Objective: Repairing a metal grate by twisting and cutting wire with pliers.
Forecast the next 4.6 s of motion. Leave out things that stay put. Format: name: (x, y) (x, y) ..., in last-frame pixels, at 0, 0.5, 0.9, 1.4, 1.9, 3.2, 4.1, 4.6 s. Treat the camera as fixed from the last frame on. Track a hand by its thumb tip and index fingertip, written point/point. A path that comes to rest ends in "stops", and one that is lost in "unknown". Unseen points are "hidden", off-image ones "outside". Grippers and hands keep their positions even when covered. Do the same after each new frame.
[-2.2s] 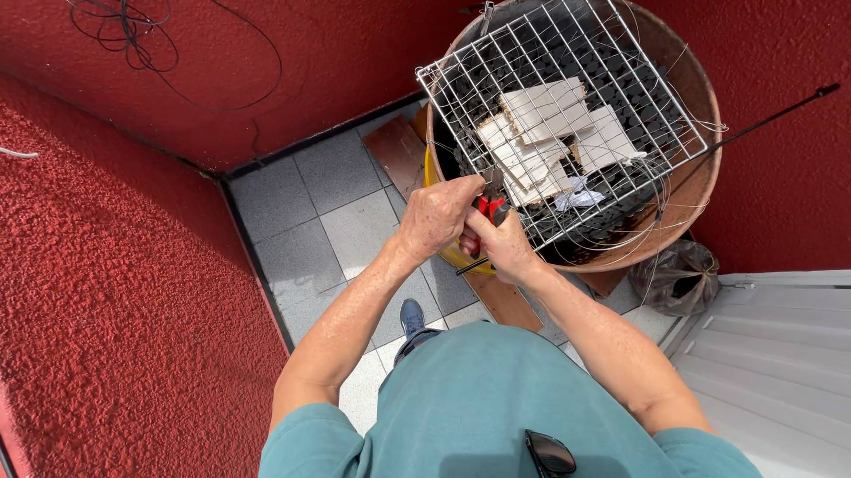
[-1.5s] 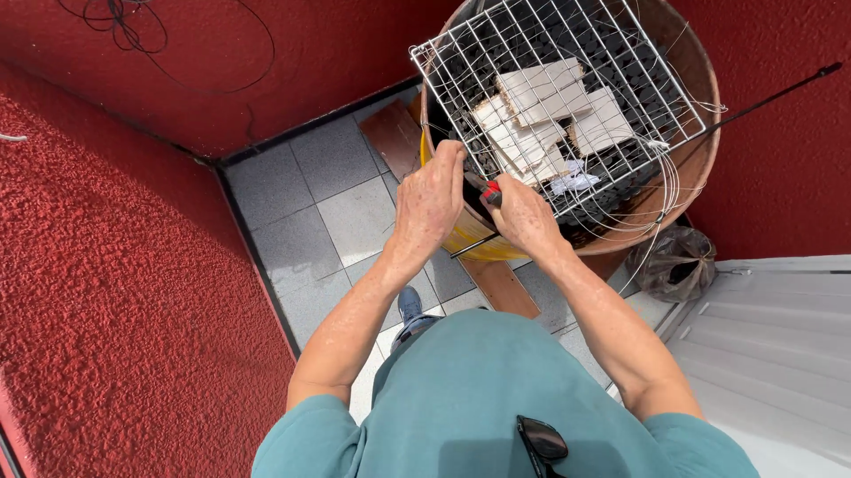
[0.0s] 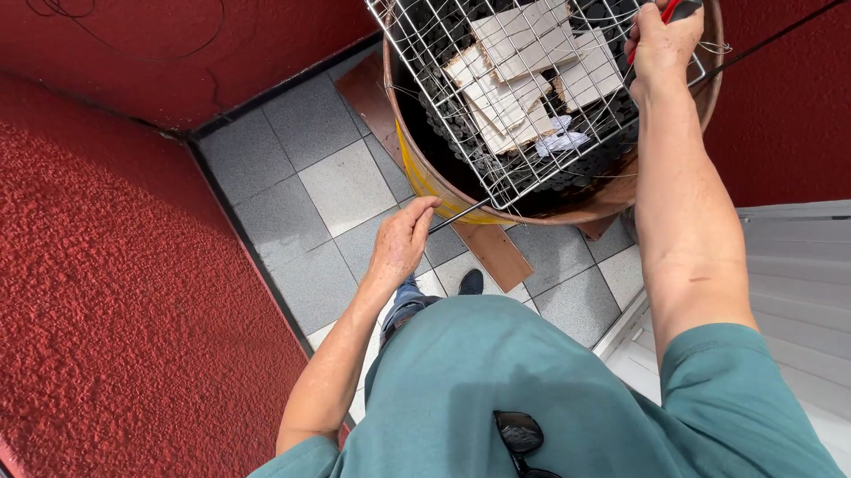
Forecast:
red and black cutting pliers: (669, 13) (674, 46) (603, 214) (538, 241) (518, 239) (518, 247) (556, 234) (562, 159)
short piece of thin wire: (443, 200) (449, 197) (467, 198) (491, 213) (490, 211) (510, 228) (503, 212) (460, 202)
left hand: (430, 211)/(437, 200) (438, 212)/(440, 203) (451, 206)/(460, 196) (457, 193)/(468, 196) (484, 205)/(479, 196) (501, 268)/(507, 239) (486, 208)/(488, 202) (446, 203)/(447, 199)
right hand: (646, 7)/(663, 0) (650, 65)/(674, 50) (589, 216)/(609, 200) (510, 250)/(524, 223) (494, 246)/(500, 228) (499, 252)/(498, 256) (523, 237)/(536, 213) (541, 171)/(572, 146)

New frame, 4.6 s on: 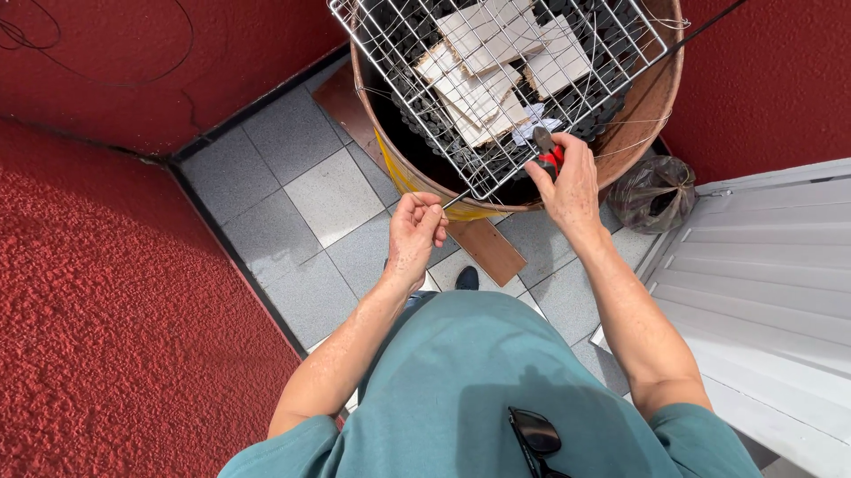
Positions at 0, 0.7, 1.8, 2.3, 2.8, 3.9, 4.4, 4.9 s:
red and black cutting pliers: (548, 151) (500, 99) stops
short piece of thin wire: (452, 204) (456, 201) (494, 205) (498, 198) (483, 207) (491, 210) (488, 206) (475, 209)
left hand: (438, 207)/(438, 203) (444, 203)/(445, 200) (492, 215)/(429, 171) (496, 252)/(491, 186) (471, 236)/(472, 183) (483, 241)/(479, 190) (454, 216)/(459, 202) (451, 213)/(456, 215)
right hand: (528, 165)/(556, 137) (475, 214)/(465, 182) (501, 204)/(499, 190) (499, 200)/(506, 197) (490, 210)/(483, 217) (511, 202)/(505, 215) (505, 206)/(500, 196) (485, 235)/(487, 219)

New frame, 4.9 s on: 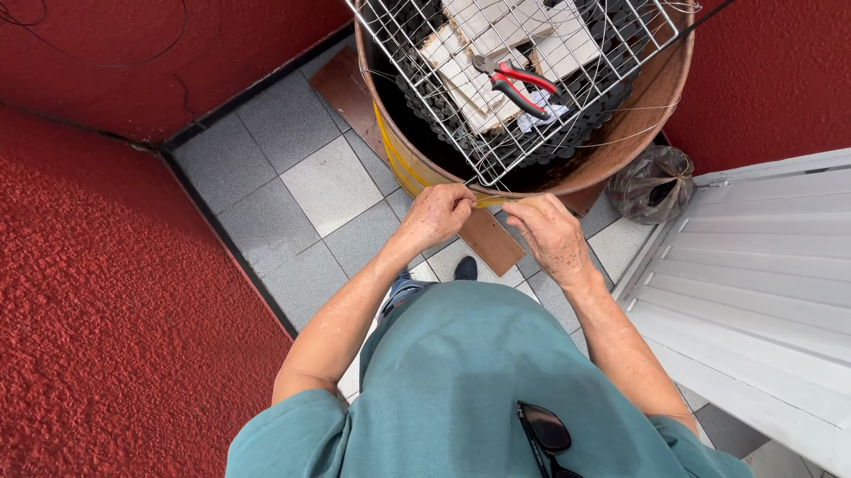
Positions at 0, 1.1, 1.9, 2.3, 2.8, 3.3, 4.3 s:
short piece of thin wire: (492, 198) (502, 183) (507, 187) (500, 185) (497, 183) (490, 176) (486, 168)
left hand: (466, 202)/(470, 204) (459, 201)/(463, 192) (458, 205)/(472, 165) (458, 201)/(471, 162) (452, 201)/(475, 162) (470, 173)/(473, 164) (460, 171)/(465, 159)
right hand: (503, 224)/(506, 208) (531, 163)/(555, 173) (541, 181)/(543, 182) (528, 174)/(519, 170) (531, 163)/(518, 166) (532, 158)/(518, 165) (518, 175)/(530, 147)

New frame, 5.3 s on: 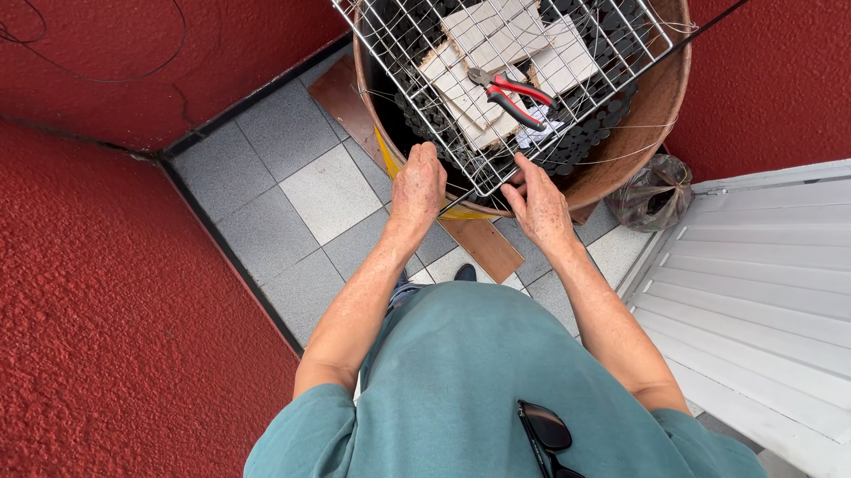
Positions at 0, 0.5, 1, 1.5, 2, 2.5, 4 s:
short piece of thin wire: (468, 179) (471, 176) (473, 179) (474, 183) (475, 184) (485, 179) (491, 181)
left hand: (438, 166)/(433, 167) (441, 161)/(435, 166) (443, 162)/(436, 167) (447, 159)/(439, 161) (444, 159)/(436, 164) (458, 161)/(455, 166) (479, 177)/(474, 175)
right hand: (505, 191)/(518, 157) (499, 188)/(504, 172) (496, 191)/(505, 172) (493, 196)/(505, 171) (496, 189)/(506, 169) (510, 179)/(517, 173) (508, 177)/(507, 173)

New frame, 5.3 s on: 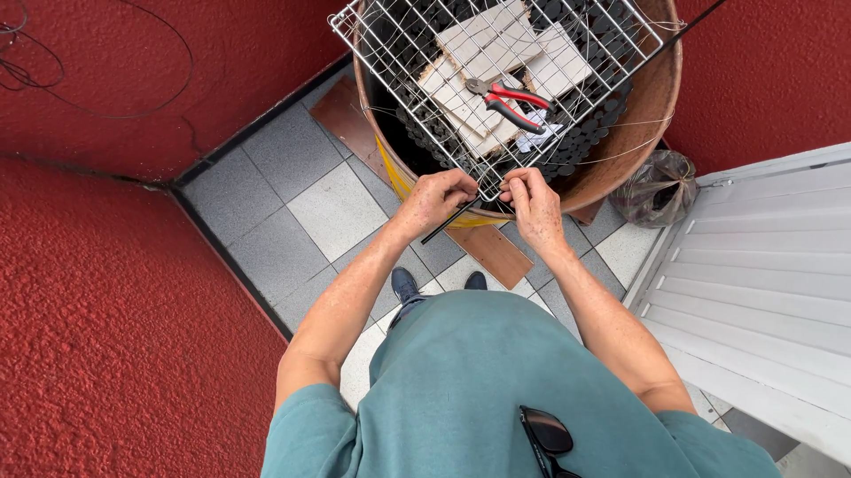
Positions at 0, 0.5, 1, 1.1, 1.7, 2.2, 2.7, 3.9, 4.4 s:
left hand: (468, 196)/(474, 188) (470, 200)/(471, 195) (466, 200)/(462, 191) (466, 201)/(462, 191) (493, 183)/(489, 175) (487, 181)/(483, 177) (483, 189)/(492, 179) (455, 211)/(464, 202) (465, 211)/(477, 199)
right hand: (515, 179)/(509, 177) (511, 183)/(507, 181) (456, 203)/(497, 175) (461, 201)/(498, 176) (468, 199)/(490, 188) (473, 198)/(489, 188) (481, 198)/(487, 187) stops

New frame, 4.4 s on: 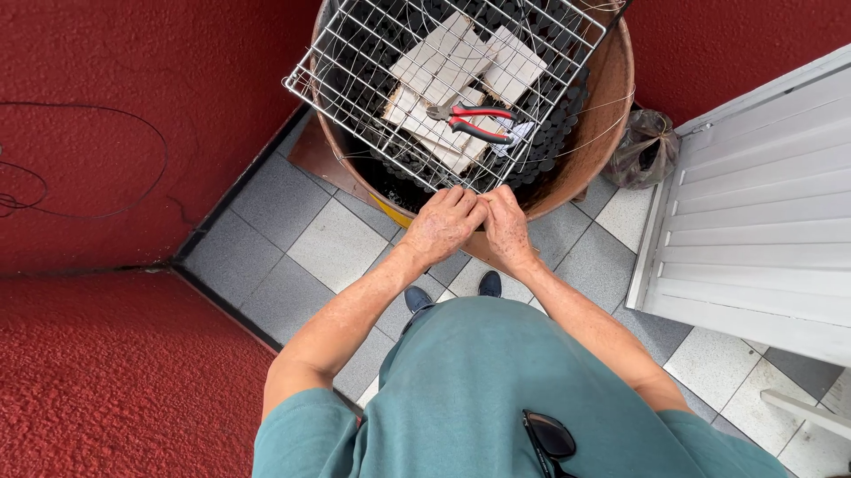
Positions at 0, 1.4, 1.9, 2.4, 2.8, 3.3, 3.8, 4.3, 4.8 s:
red and black cutting pliers: (471, 121) (471, 121) (471, 121) (471, 121) (472, 116) (513, 239) (494, 218) (487, 221) (485, 224)
short piece of thin wire: (480, 195) (476, 198) (479, 197) (474, 204) stops
left hand: (467, 223)/(476, 209) (472, 211)/(464, 208) (477, 209)/(471, 205) (467, 208)/(464, 203) (465, 205)/(459, 199) (464, 201)/(457, 199) (461, 203)/(450, 197) (460, 207)/(455, 198) (485, 202)/(475, 182)
right hand: (483, 201)/(479, 197) (479, 204)/(482, 202) (481, 198)/(480, 202) (484, 150)/(494, 103) (492, 139)/(487, 101) (513, 258)/(511, 245) (499, 247)/(503, 218) (489, 250)/(505, 227) (489, 248)/(501, 232)

